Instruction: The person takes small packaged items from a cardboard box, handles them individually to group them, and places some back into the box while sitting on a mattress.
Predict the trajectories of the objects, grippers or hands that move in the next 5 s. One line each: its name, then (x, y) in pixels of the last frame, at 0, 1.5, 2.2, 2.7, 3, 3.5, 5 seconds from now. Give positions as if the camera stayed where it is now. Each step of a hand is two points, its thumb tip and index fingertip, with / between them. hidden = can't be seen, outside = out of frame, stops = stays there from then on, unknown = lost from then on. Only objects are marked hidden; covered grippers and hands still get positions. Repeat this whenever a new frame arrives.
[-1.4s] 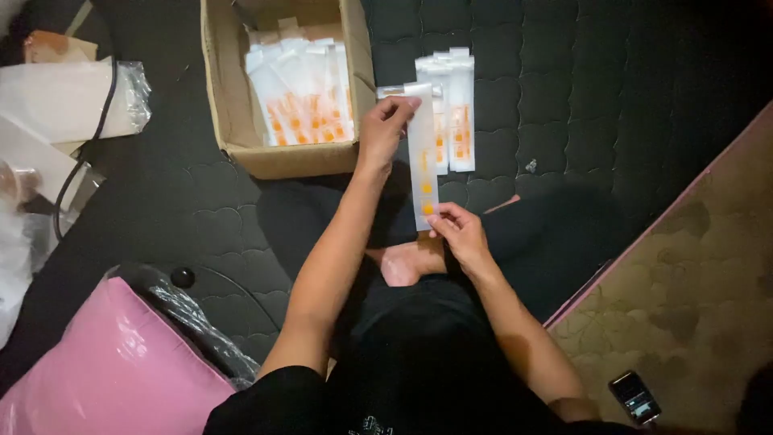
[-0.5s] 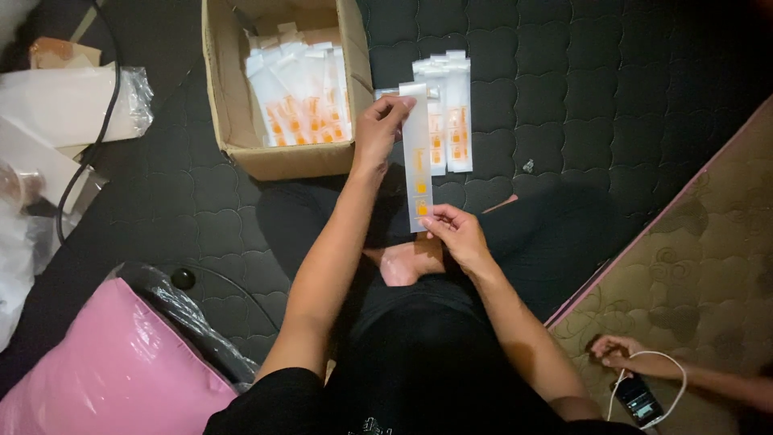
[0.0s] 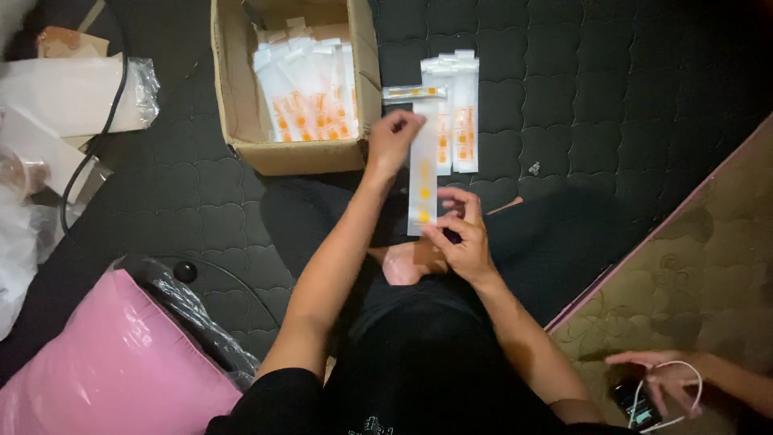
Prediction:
translucent plastic sleeve with orange print: (424, 169) (424, 177) (424, 175) (425, 175) (438, 175) (468, 188) (447, 171)
left hand: (422, 119)/(422, 119) (425, 107)/(426, 108) (428, 105)/(430, 106) (427, 107)/(428, 108) (419, 115)/(419, 116) (413, 194)/(415, 191) (381, 169)/(382, 168)
right hand: (424, 225)/(428, 225) (441, 221)/(424, 223) (444, 221)/(427, 224) (442, 223)/(426, 225) (454, 221)/(462, 213) (442, 192)/(445, 189) (484, 176)/(488, 178)

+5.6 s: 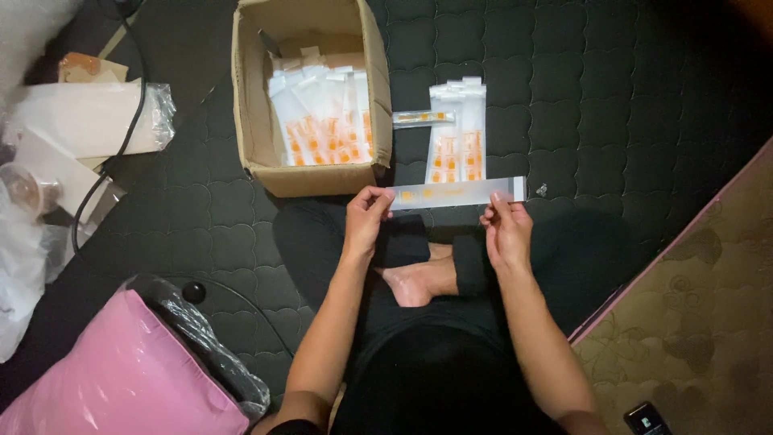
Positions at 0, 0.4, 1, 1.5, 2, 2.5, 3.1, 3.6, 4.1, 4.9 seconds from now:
translucent plastic sleeve with orange print: (457, 193) (466, 205) (449, 207) (442, 193) (443, 192) (444, 192) (447, 224) (458, 216) (446, 205) (441, 197)
left hand: (391, 195)/(392, 195) (425, 254)/(429, 245) (443, 169)/(441, 173) (434, 145)/(433, 148) (434, 145)/(434, 147) (433, 145)/(433, 147) (439, 200)/(436, 200) (447, 181)/(454, 175) (447, 139)/(451, 148) (440, 133)/(443, 141)
right hand: (493, 196)/(498, 198) (484, 177)/(485, 178) (449, 209)/(450, 207) (446, 250)/(445, 247) (448, 250)/(448, 247) (449, 249)/(449, 245) (449, 255)/(452, 256) (485, 197)/(456, 194) (461, 223)/(445, 222) (459, 250)/(443, 252)

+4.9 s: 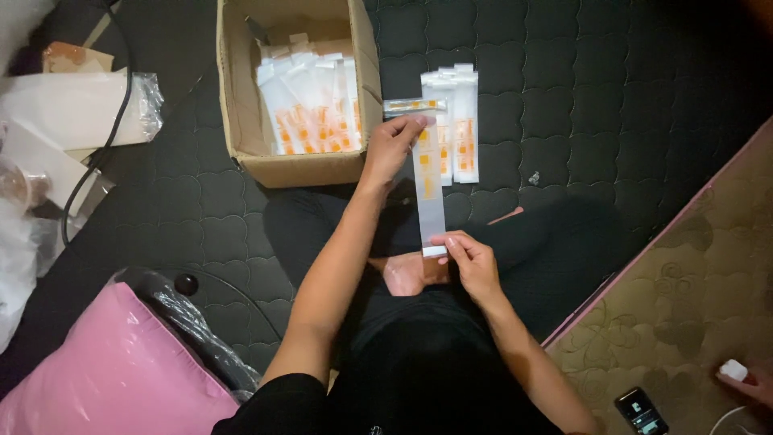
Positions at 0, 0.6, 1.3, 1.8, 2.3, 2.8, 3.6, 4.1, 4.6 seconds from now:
translucent plastic sleeve with orange print: (429, 185) (429, 186) (453, 195) (435, 207) (433, 160) (435, 148) (435, 185) (461, 150) (448, 132)
narrow shiny wrapped packet with orange dots: (414, 105) (414, 105) (414, 105) (414, 105) (414, 105) (414, 105) (414, 105) (423, 105) (418, 85)
left hand: (426, 119)/(430, 127) (425, 120)/(429, 124) (390, 221)/(395, 213) (439, 168)/(438, 185) (426, 91)/(437, 97) (420, 76)/(438, 72) (424, 126)/(438, 125) (411, 108)/(415, 94) (410, 99)/(409, 86)
right hand: (447, 238)/(432, 240) (437, 244)/(433, 243) (488, 177)/(497, 166) (441, 180)/(462, 143) (435, 189)/(437, 186) (448, 210)/(445, 205) (440, 196)/(446, 182) (464, 163)/(469, 154) (451, 140)/(456, 131)

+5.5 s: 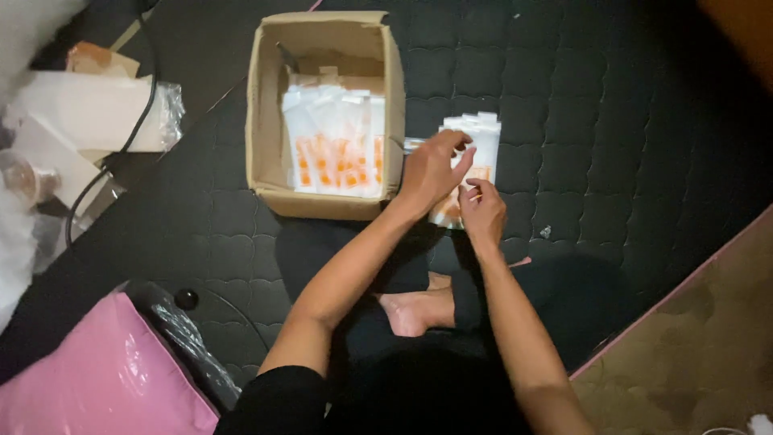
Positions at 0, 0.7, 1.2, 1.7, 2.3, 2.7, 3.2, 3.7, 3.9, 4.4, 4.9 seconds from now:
translucent plastic sleeve with orange print: hidden hidden (349, 120) (338, 189) (459, 249) (461, 243) (456, 237) (455, 230) (454, 230) (478, 238) (475, 228)
narrow shiny wrapped packet with orange dots: (414, 144) (441, 150) stops
left hand: (473, 153)/(470, 144) (308, 130)/(313, 125) (316, 131)/(307, 117) (320, 167)/(328, 167) (410, 229)/(408, 231) (408, 235)/(406, 236) (404, 227)/(405, 227) (402, 219)/(402, 219) (404, 219)/(403, 218) (448, 289)/(447, 277) (473, 207)/(469, 207)
right hand: (464, 190)/(470, 183) (351, 134)/(359, 131) (340, 117)/(346, 117) (330, 186)/(338, 192) (492, 255)/(491, 249) (516, 244)/(517, 236) (511, 239)/(511, 233) (510, 238)/(511, 229) (510, 235)/(511, 229) (497, 202)/(498, 198) (468, 228)/(473, 224)

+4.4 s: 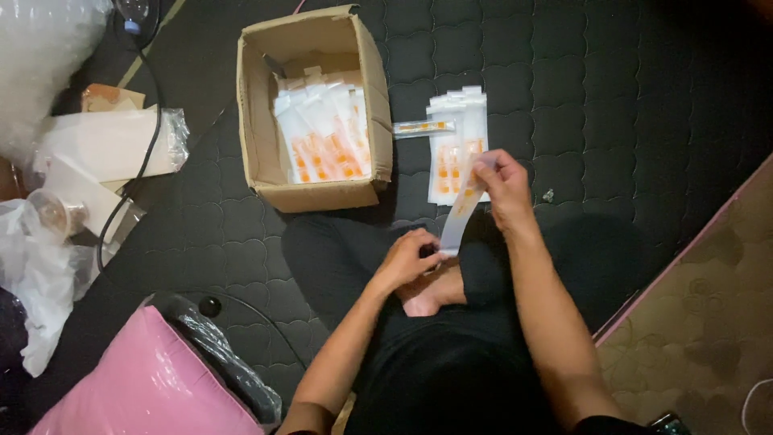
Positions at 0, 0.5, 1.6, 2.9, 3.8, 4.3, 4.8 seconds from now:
left hand: (443, 258)/(440, 247) (453, 170)/(449, 171) (448, 147)/(446, 147) (411, 194)/(411, 189) (399, 205)/(401, 203) stops
right hand: (477, 163)/(478, 160) (453, 194)/(457, 189) (452, 251)/(451, 248) (515, 225)/(519, 221) (494, 201)/(498, 205) stops

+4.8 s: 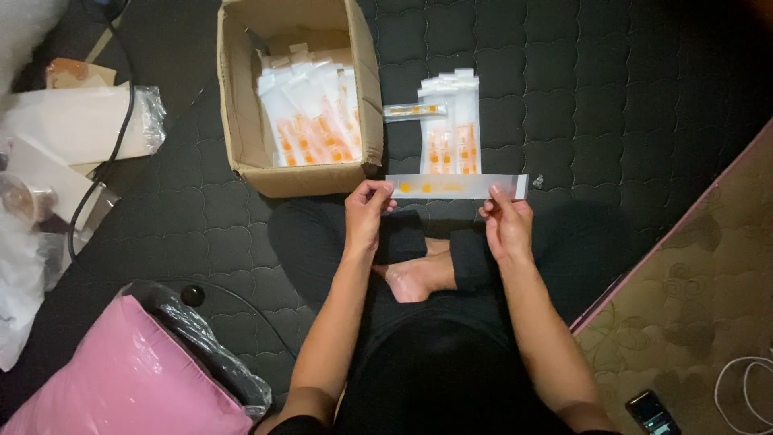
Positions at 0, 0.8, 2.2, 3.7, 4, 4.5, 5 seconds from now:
translucent plastic sleeve with orange print: (457, 186) (462, 183) (436, 183) (439, 201) (434, 192) stops
left hand: (389, 187)/(390, 187) (429, 209)/(430, 193) (434, 124)/(434, 128) (448, 140)/(445, 149) (436, 120)/(436, 128) (443, 118)/(443, 123) (446, 119)/(446, 123)
right hand: (491, 186)/(496, 190) (459, 170)/(464, 167) (438, 243)/(435, 239) (453, 196)/(440, 195) (448, 228)/(437, 229) (451, 242)/(439, 243) (452, 242)/(440, 242)

